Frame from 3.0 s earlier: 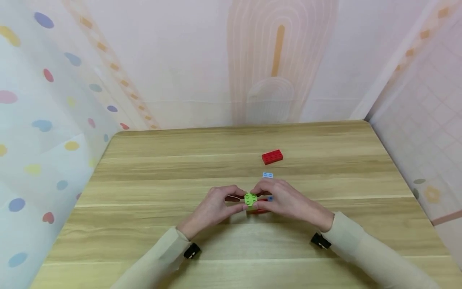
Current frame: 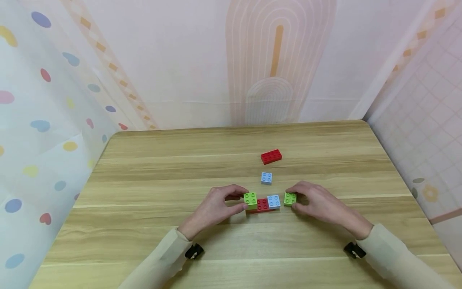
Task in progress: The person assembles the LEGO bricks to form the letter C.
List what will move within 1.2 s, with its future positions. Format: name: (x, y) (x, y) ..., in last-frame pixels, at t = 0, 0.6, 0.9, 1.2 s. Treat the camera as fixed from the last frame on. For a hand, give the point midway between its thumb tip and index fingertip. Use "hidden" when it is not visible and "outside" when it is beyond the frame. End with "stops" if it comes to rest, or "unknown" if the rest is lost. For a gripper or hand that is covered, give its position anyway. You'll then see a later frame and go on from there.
lime green square brick: (290, 198) (283, 189) (278, 187) (275, 186)
right hand: (278, 198) (272, 189) (268, 187) (265, 185)

